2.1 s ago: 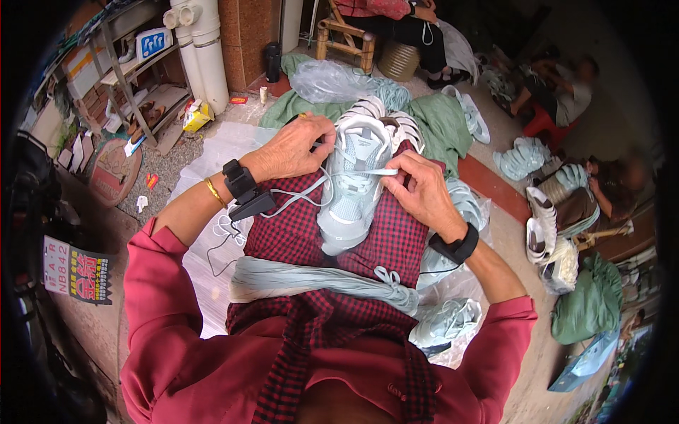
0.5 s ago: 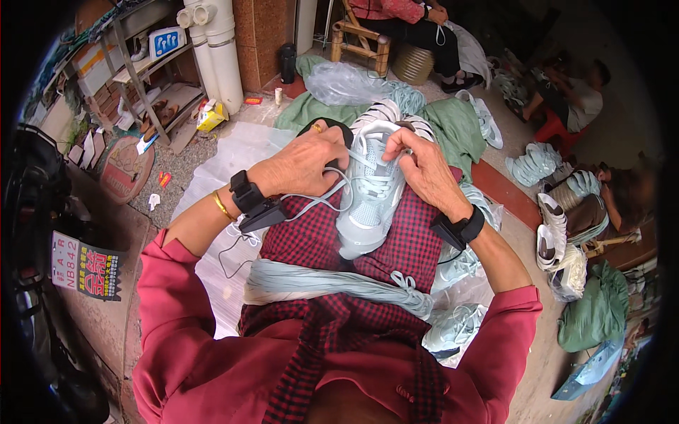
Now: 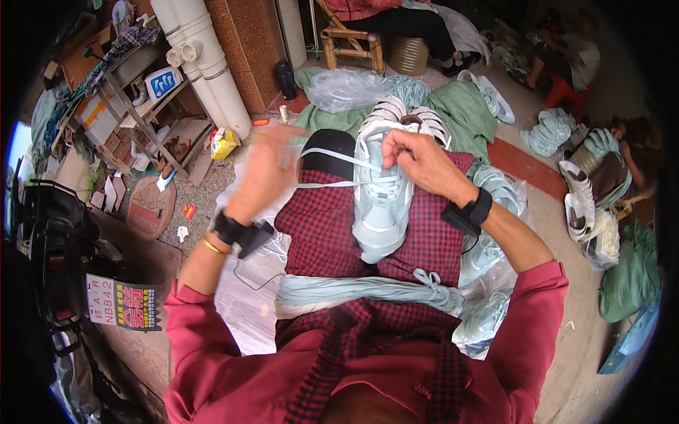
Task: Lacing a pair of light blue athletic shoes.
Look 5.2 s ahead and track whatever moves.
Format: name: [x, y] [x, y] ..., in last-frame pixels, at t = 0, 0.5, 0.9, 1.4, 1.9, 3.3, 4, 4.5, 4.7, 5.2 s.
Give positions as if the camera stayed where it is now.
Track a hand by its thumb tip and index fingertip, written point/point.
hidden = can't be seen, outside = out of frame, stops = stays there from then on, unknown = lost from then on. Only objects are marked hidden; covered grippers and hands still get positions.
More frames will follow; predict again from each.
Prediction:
light blue athletic shoe: [383, 193] [377, 194] [377, 199] [377, 196] [380, 197] [374, 199] [374, 200] [374, 201] [369, 199] [379, 194]
light blue shoelace: [366, 178] [367, 177] [359, 178] [352, 185] [354, 177] [352, 185] [353, 189] [352, 189] [345, 185] [380, 176]
left hand: [286, 153]/[292, 133] [328, 180]/[329, 165] [157, 157]/[163, 145] unknown
right hand: [406, 159]/[390, 157] [400, 161]/[383, 156] [400, 163]/[383, 157] [386, 163]/[373, 151] [374, 165]/[364, 146] [365, 173]/[361, 159] [371, 169]/[361, 156] [364, 173]/[362, 162] [366, 177]/[356, 161] [526, 164]/[524, 159]

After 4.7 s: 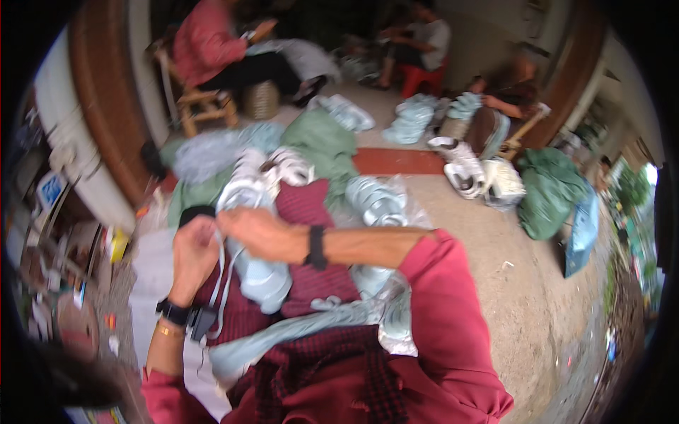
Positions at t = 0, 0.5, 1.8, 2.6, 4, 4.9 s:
light blue athletic shoe: [256, 250] [261, 243] [262, 238] [256, 241] stops
light blue shoelace: [227, 246] [255, 227] [259, 218] [274, 227] [258, 220] [264, 219]
left hand: [215, 233]/[218, 231] [215, 218]/[220, 216] [232, 242]/[228, 230] [122, 206]/[112, 181] [203, 228]/[195, 206] [214, 212]/[211, 212]
right hand: [245, 231]/[232, 220] [393, 160]/[389, 157] [348, 170]/[352, 173] [398, 126]/[346, 119] [310, 209]/[303, 225] [321, 105]/[312, 119]

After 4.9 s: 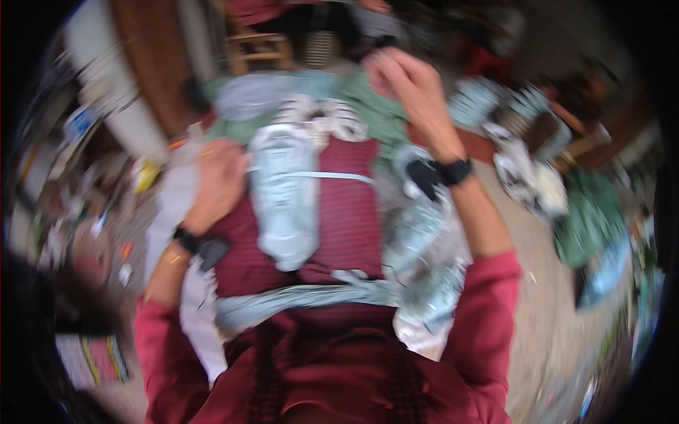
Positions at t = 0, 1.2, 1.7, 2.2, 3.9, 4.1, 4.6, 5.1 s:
light blue athletic shoe: [284, 195] [288, 195] [273, 218] [277, 207] [290, 199] stops
light blue shoelace: [295, 176] [293, 176] [369, 128] [233, 205] [267, 186] [266, 187] [268, 189] [284, 180]
left hand: [241, 161]/[238, 161] [264, 172]/[257, 164] [422, 99]/[414, 121] unknown
right hand: [378, 64]/[365, 78] [360, 162]/[382, 177] [532, 56]/[532, 87] [318, 139]/[312, 139] [308, 158]/[294, 147] [286, 154]/[279, 136] [274, 159]/[267, 146] [307, 177]/[300, 156]

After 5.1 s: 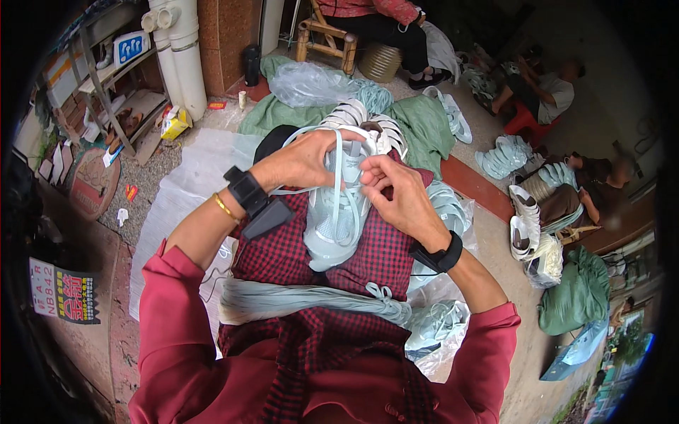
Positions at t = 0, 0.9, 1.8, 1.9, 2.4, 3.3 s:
left hand: [342, 190]/[362, 144] [222, 101]/[250, 108] [300, 177]/[296, 173] [295, 178]/[298, 170] [270, 161]/[279, 147] [90, 108]/[94, 94]
right hand: [367, 186]/[367, 163] [491, 215]/[491, 212] [366, 172]/[380, 181] [369, 173]/[384, 182] [386, 176]/[394, 187] [533, 218]/[530, 205]

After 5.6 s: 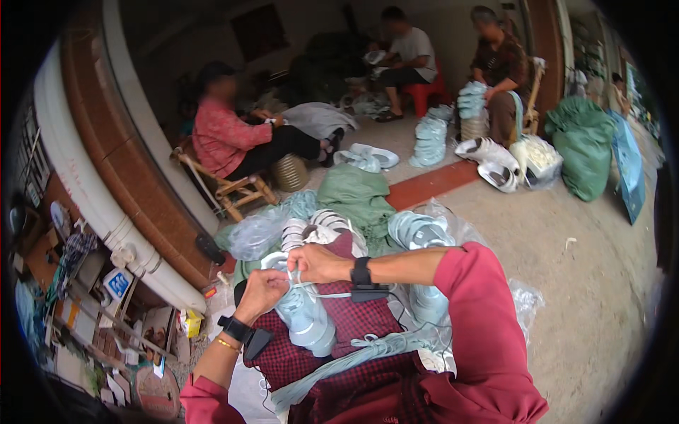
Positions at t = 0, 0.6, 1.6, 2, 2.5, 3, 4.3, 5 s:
light blue shoelace: [297, 289] [286, 296] [287, 291] [285, 297] [291, 295] [291, 297] [291, 289] [288, 289]
left hand: [282, 283]/[284, 281] [237, 284]/[238, 274] [247, 309]/[248, 302] [270, 297]/[270, 292] [271, 293]/[269, 290] [272, 298]/[271, 292] [250, 303]/[252, 288] [268, 307]/[264, 312]
right hand: [294, 279]/[289, 268] [290, 280]/[287, 274] [323, 257]/[317, 255] [299, 262]/[285, 259] [281, 268]/[269, 259] [285, 281]/[268, 274] [321, 249]/[314, 242] [303, 256]/[303, 256]

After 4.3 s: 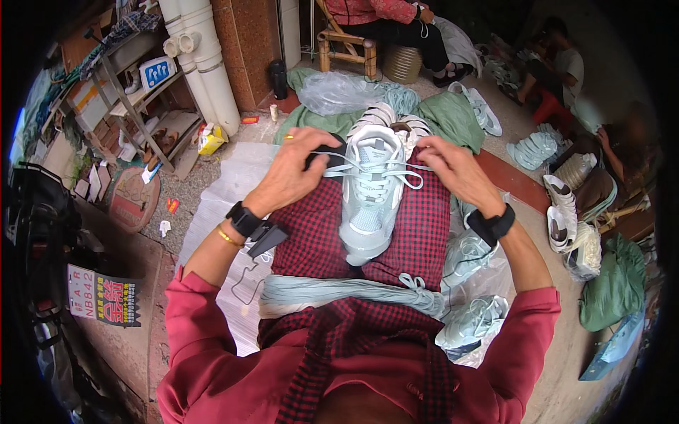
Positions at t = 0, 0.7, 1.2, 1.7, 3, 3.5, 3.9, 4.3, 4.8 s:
left hand: [319, 160]/[333, 145] [338, 177]/[328, 179] [336, 156]/[339, 153] [312, 150]/[327, 137] [267, 131]/[268, 124] [241, 130]/[243, 125] [291, 127]/[296, 120] [374, 155]/[378, 152] [374, 160]/[381, 156]
right hand: [432, 159]/[427, 147] [409, 152]/[407, 151] [415, 167]/[412, 155] [416, 170]/[415, 162] [453, 173]/[454, 168] [497, 179]/[496, 174] [500, 165]/[501, 157] [399, 162]/[404, 162] [397, 164]/[405, 163]

